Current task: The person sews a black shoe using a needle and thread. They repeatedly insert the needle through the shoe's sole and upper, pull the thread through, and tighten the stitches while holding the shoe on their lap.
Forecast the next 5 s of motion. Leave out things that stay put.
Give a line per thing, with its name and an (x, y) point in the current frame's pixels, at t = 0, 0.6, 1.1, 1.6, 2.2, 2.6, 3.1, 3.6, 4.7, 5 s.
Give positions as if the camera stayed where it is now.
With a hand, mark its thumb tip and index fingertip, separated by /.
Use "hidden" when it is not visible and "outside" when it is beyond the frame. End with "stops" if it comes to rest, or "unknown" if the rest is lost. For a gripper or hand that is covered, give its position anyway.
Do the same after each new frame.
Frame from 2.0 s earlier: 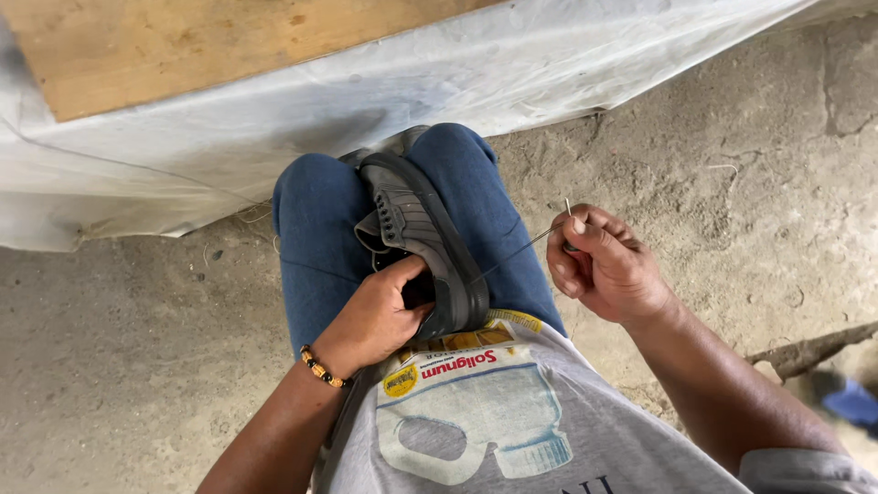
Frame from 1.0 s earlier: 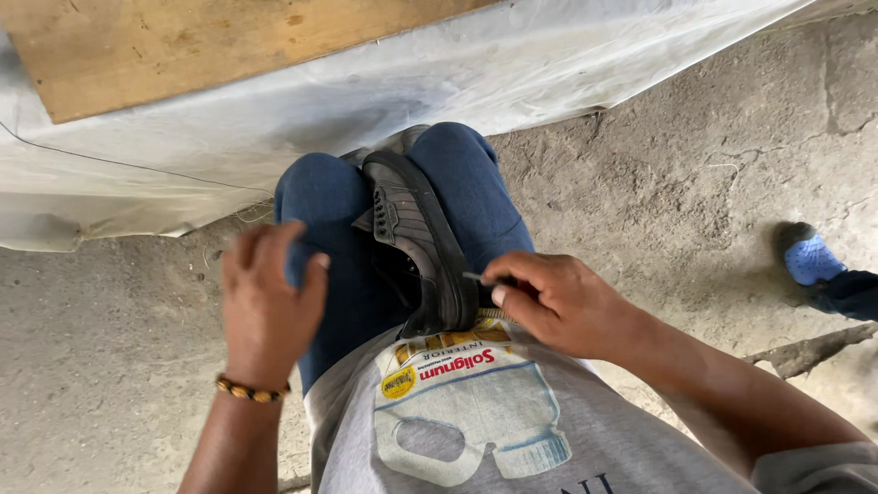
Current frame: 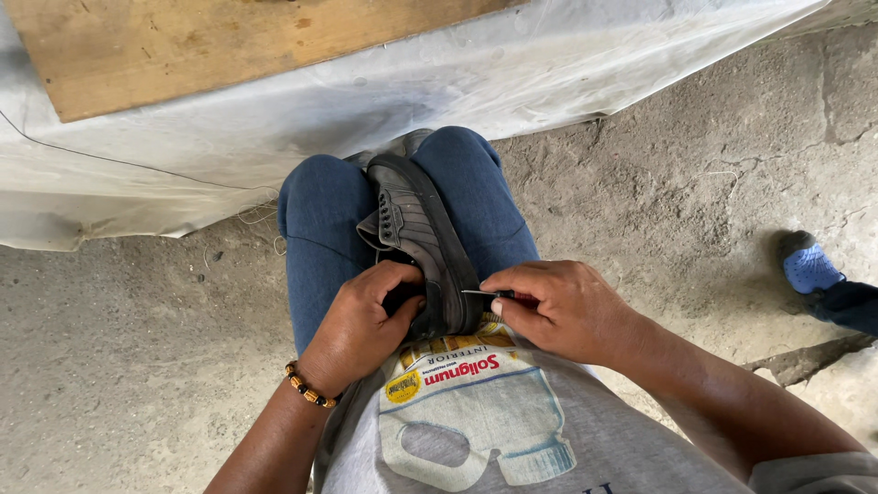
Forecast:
black and gray sneaker: (425, 244) (424, 246) (420, 246) (425, 247) (425, 246) (426, 246) (427, 247) (426, 247) (454, 294) (435, 304)
black-handled sewing awl: (494, 294) (493, 291) (493, 290) (492, 283) (500, 281) (492, 272) (495, 277) (496, 282) (589, 278) (485, 267)
black thread: (233, 187) (232, 188) (228, 191) (236, 196) (236, 198) (236, 198) (241, 196) (236, 198) (209, 208) (206, 212)
left hand: (419, 297)/(426, 278) (419, 299)/(427, 278) (429, 296)/(432, 283) (424, 290)/(405, 311) (421, 291)/(402, 309) (422, 293)/(404, 310) (424, 292)/(405, 309) (431, 298)/(425, 290) (481, 217)/(472, 231) (491, 187)/(493, 181)
right hand: (498, 300)/(481, 287) (493, 301)/(483, 287) (469, 307)/(485, 288) (497, 292)/(486, 284) (503, 285)/(495, 276) (498, 273)/(489, 266) (505, 278)/(500, 272) (500, 284)/(495, 278) (549, 300)/(544, 308) (454, 282)/(449, 279)

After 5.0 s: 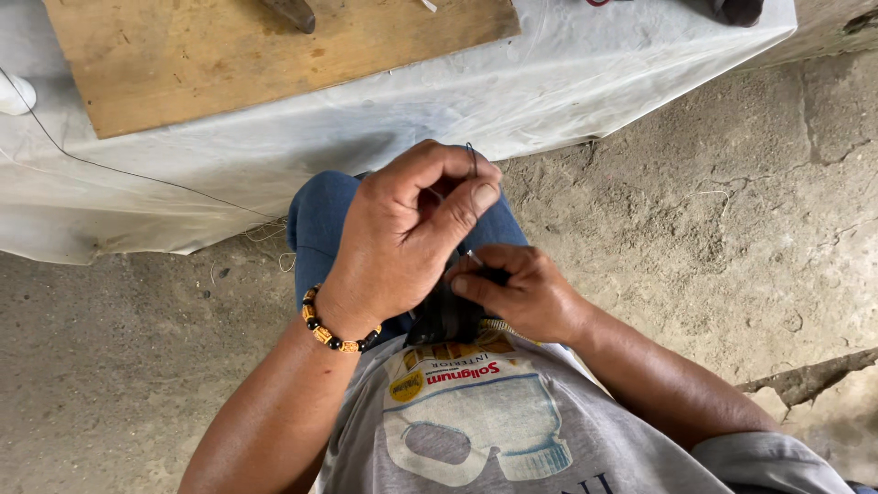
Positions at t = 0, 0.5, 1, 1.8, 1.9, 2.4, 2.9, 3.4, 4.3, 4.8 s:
black and gray sneaker: (439, 305) (428, 262) stops
black-handled sewing awl: (486, 270) (581, 208) (516, 270) (489, 289) (490, 288) (500, 284) (534, 258) (501, 299) (485, 299) (487, 302)
left hand: (490, 188)/(492, 184) (409, 295)/(412, 277) (392, 304)/(369, 327) (414, 302)/(405, 296) (408, 305)/(386, 302) (385, 299)/(365, 310) (429, 318)/(433, 312) (450, 319)/(457, 308) stops
right hand: (457, 284)/(452, 282) (572, 203)/(568, 180) (507, 291)/(509, 319) (454, 316)/(484, 296) (454, 316)/(483, 297) (462, 312)/(482, 291) (524, 264)/(518, 248) (509, 312)/(491, 288) (510, 307)/(484, 296) (505, 310)/(505, 312)

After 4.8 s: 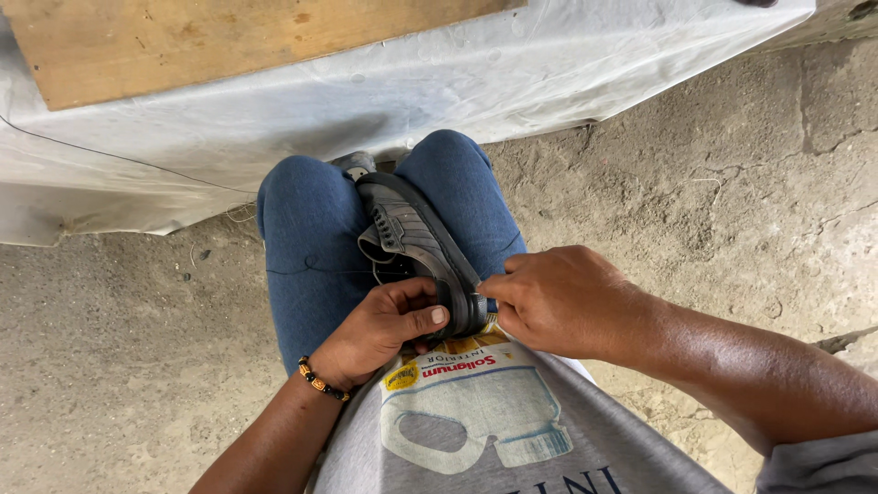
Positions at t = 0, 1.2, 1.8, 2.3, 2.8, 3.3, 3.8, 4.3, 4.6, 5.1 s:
black-handled sewing awl: (483, 295) (479, 293) (493, 283) (489, 287) (498, 284) (551, 255) (500, 271) (492, 275) stops
left hand: (446, 313)/(451, 305) (446, 314)/(444, 315) (429, 289)/(431, 283) (434, 290)/(448, 288) (438, 291)/(457, 284) (458, 303)/(455, 294) (353, 247)/(340, 269) (283, 233)/(251, 202) (353, 264)/(341, 231) (380, 266)/(371, 235)
right hand: (501, 304)/(501, 306) (484, 303)/(493, 305) (496, 291)/(494, 280) (486, 295)/(497, 284) (487, 298)/(511, 280) (535, 256)/(537, 274) (462, 306)/(492, 276) (490, 289)/(482, 276) (497, 277)/(483, 269) (502, 281)/(493, 274)

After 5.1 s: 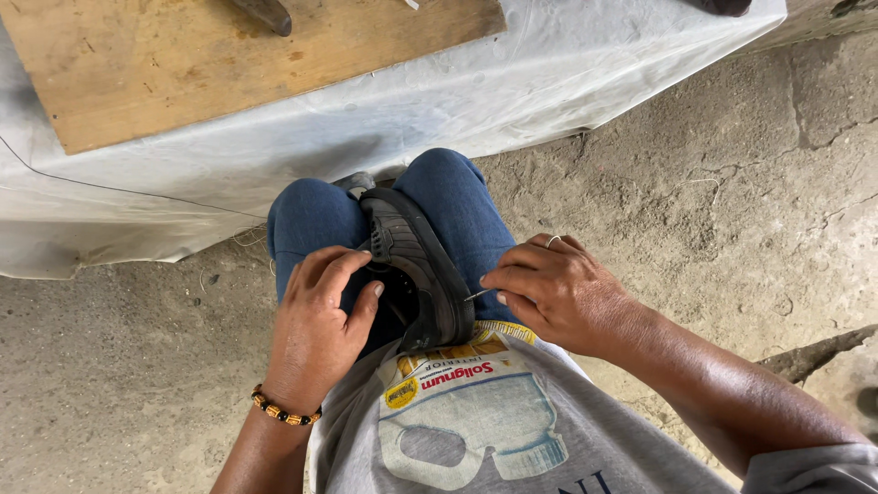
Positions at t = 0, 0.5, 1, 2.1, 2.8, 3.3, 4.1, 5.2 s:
black and gray sneaker: (418, 266) (409, 244) (380, 224) (431, 276) (415, 270) stops
black-handled sewing awl: (481, 292) (549, 287) (602, 283) (585, 200) (545, 311) (483, 303) stops
black thread: (233, 211) (221, 218) (206, 227) (216, 226) (224, 221) (228, 216) stops
left hand: (378, 284)/(368, 256) (440, 310)/(450, 267) (472, 260)/(474, 272) (409, 266)/(419, 249) (378, 325)/(353, 350) (402, 313)/(412, 302) (406, 309)/(385, 302) (386, 300)/(354, 314)
right hand: (496, 293)/(487, 286) (559, 285)/(529, 301) (567, 318)/(543, 290) (558, 186)/(556, 170) (539, 315)/(553, 347) (446, 322)/(483, 305) (447, 323)/(479, 308) (445, 322)/(483, 312)

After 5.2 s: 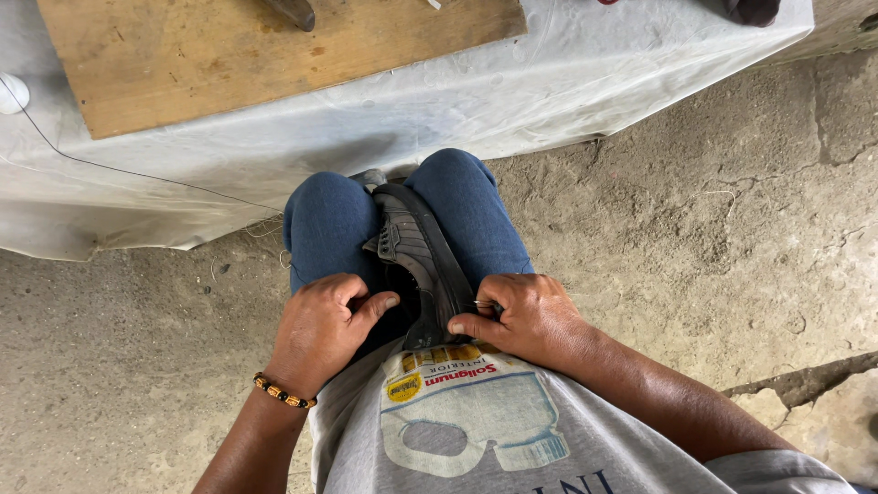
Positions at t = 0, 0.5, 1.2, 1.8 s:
black-handled sewing awl: (486, 306) (486, 304) (537, 246) (542, 256)
left hand: (395, 296)/(362, 308) (388, 297)/(356, 309) (293, 257)/(290, 261) (448, 330)/(444, 317)
right hand: (452, 320)/(490, 312) (451, 319)/(489, 313) (502, 245)/(505, 261) (529, 266)/(518, 255)

